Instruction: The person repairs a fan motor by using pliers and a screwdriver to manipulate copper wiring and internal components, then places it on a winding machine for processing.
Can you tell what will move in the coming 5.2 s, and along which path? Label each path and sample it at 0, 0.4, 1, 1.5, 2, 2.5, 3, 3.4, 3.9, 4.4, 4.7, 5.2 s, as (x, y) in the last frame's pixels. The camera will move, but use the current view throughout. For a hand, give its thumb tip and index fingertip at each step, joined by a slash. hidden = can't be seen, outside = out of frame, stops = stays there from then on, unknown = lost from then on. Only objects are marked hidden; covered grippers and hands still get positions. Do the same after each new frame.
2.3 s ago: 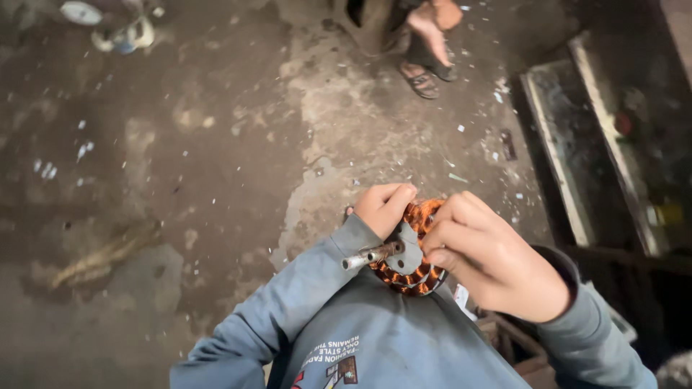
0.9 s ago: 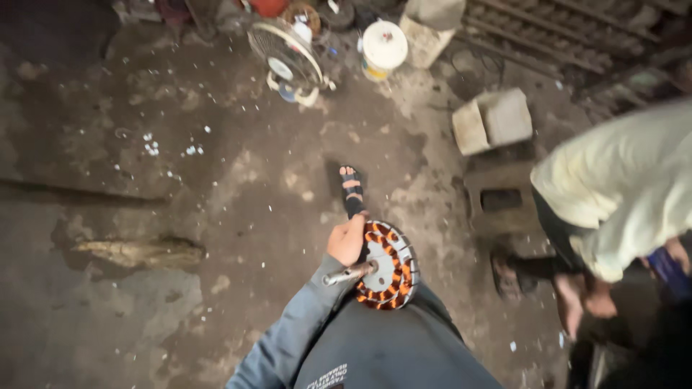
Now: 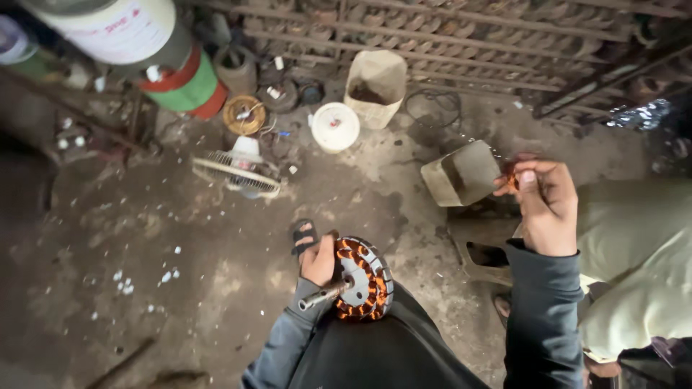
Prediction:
copper-wound fan stator with shaft: (359, 280) (386, 233) (344, 189) (378, 56) (350, 100) (323, 236) (388, 327) (443, 386) outside outside outside outside
bunch of scrap copper wire: (510, 178) (552, 90) hidden hidden hidden hidden hidden hidden hidden hidden hidden hidden
left hand: (330, 236)/(342, 247) (369, 187)/(377, 201) (361, 145)/(366, 155) (399, 47)/(401, 67) (392, 73)/(382, 93) (350, 234)/(364, 243) (428, 346)/(440, 355) outside outside outside outside outside
right hand: (527, 173)/(523, 169) (548, 96)/(564, 86) (387, 140)/(385, 118) (398, 30)/(409, 33) (356, 111)/(377, 131) (319, 252)/(339, 272) (372, 330)/(379, 352) (410, 383)/outside outside outside outside outside

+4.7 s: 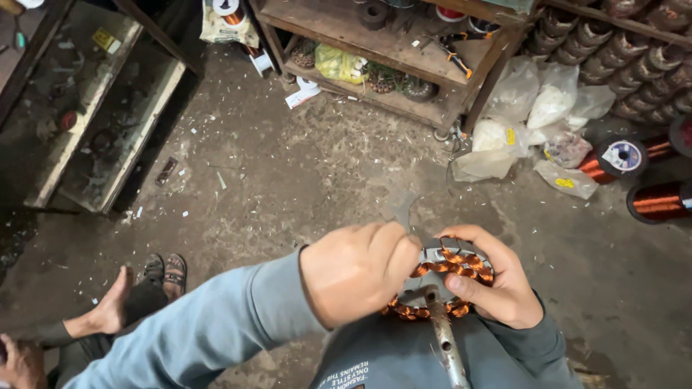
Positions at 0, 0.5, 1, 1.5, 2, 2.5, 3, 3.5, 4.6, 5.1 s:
copper-wound fan stator with shaft: (436, 281) (443, 280) (457, 250) (492, 187) (628, 75) (658, 2) outside outside outside outside
left hand: (396, 271)/(400, 248) (418, 279)/(420, 239) (436, 245)/(428, 214) (489, 164)/(479, 132) (656, 42)/outside outside outside outside outside outside
right hand: (450, 281)/(445, 241) (462, 279)/(457, 241) (473, 254)/(470, 218) (517, 185)/(511, 163) (631, 97)/(625, 67) outside outside outside outside outside

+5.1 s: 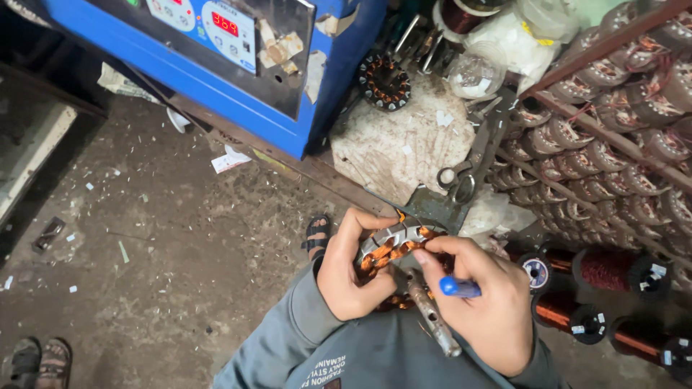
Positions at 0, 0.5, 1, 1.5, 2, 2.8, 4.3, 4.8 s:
copper-wound fan stator with shaft: (402, 266) (400, 264) (409, 267) (412, 271) (416, 269) stops
blue-handled screwdriver: (463, 290) (464, 274) (550, 280) (481, 313) (452, 321) (457, 319) (460, 320) (466, 324)
left hand: (387, 272)/(391, 225) (382, 268)/(384, 220) (397, 268)/(392, 226) (408, 269)/(396, 235) (409, 264)/(398, 234) (411, 260)/(398, 233) stops
right hand: (422, 256)/(436, 246) (426, 254)/(436, 244) (535, 264)/(493, 267) (454, 299)/(480, 287) (421, 299)/(455, 295) (429, 297)/(464, 297) (433, 299)/(460, 297) (427, 300)/(457, 296)

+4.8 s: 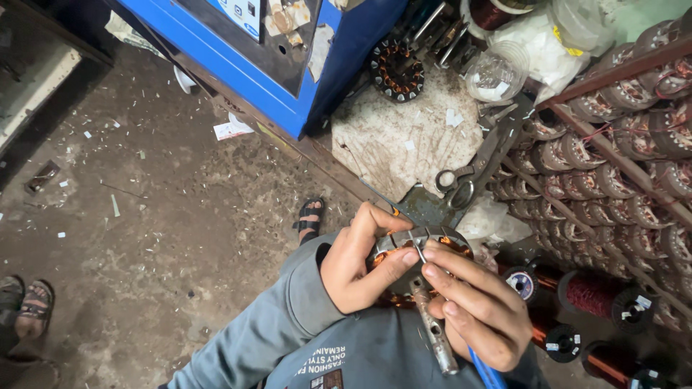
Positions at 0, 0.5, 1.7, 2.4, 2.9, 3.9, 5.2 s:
copper-wound fan stator with shaft: (419, 265) (422, 266) (426, 270) (421, 269) (418, 270) (388, 248) (462, 272)
blue-handled screwdriver: (466, 338) (463, 336) (464, 340) (592, 332) (479, 214) (375, 169) (522, 199)
left hand: (412, 256)/(403, 226) (411, 259)/(408, 229) (419, 260)/(412, 232) (404, 225)/(410, 234) (409, 234)/(397, 242) (361, 218)/(367, 209) (411, 133)/(410, 124)
right hand: (423, 300)/(456, 301) (432, 309)/(457, 315) (435, 302)/(461, 310) (513, 274)/(523, 261) (465, 212)/(457, 208) (371, 171)/(363, 178) (516, 207)/(495, 206)

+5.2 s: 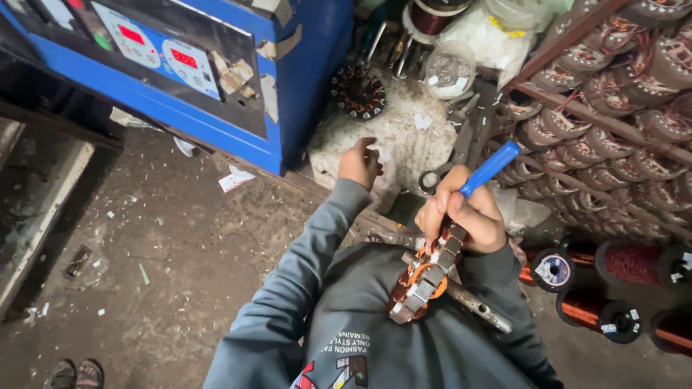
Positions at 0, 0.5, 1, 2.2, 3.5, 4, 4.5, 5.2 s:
copper-wound fan stator with shaft: (428, 274) (404, 265) (408, 275) (411, 295) (395, 298) (377, 286) (369, 289) (370, 288)
blue-handled screwdriver: (465, 191) (421, 181) (415, 192) (446, 217) (410, 207) (368, 191) (360, 201) (376, 183)
left hand: (378, 151)/(376, 143) (395, 253)/(399, 232) (372, 276)/(374, 252) (394, 279)/(402, 278) (360, 293)/(372, 278) (330, 275)/(335, 266) (312, 284)/(315, 273) (361, 275)/(366, 248)
right hand: (459, 200)/(447, 204) (409, 185)/(405, 196) (400, 203)/(397, 209) (439, 231)/(429, 227) (396, 215)/(392, 227) (355, 201)/(350, 206) (346, 213)/(346, 219) (363, 188)/(356, 196)

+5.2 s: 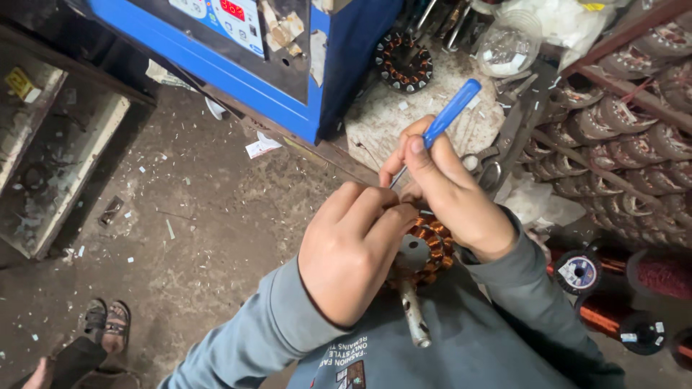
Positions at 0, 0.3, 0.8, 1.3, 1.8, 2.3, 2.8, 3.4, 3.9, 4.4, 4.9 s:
copper-wound fan stator with shaft: (409, 250) (407, 253) (411, 253) (403, 252) (413, 267) (430, 309) (437, 318) (432, 317) (446, 314) (455, 317) (441, 330)
blue-handled screwdriver: (427, 139) (421, 140) (426, 147) (459, 158) (552, 216) (603, 310) (620, 329) (612, 317) (620, 310) (636, 310) (638, 328)
left hand: (401, 235)/(413, 206) (397, 224)/(398, 200) (403, 248)/(404, 225) (392, 266)/(377, 215) (416, 295)/(414, 241) (423, 348)/(422, 294) (413, 377)/(412, 334) (410, 333)/(398, 310) (426, 314)/(418, 300) (456, 308)/(439, 289) outside/(471, 365)
right hand: (414, 142)/(401, 153) (406, 147)/(394, 152) (413, 150)/(400, 159) (441, 163)/(430, 171) (566, 221)/(513, 195) (606, 308)/(516, 267) (629, 318)/(545, 281) (658, 357)/(511, 270) (674, 345)/(512, 273) (679, 343)/(526, 272) (658, 366)/(605, 288)

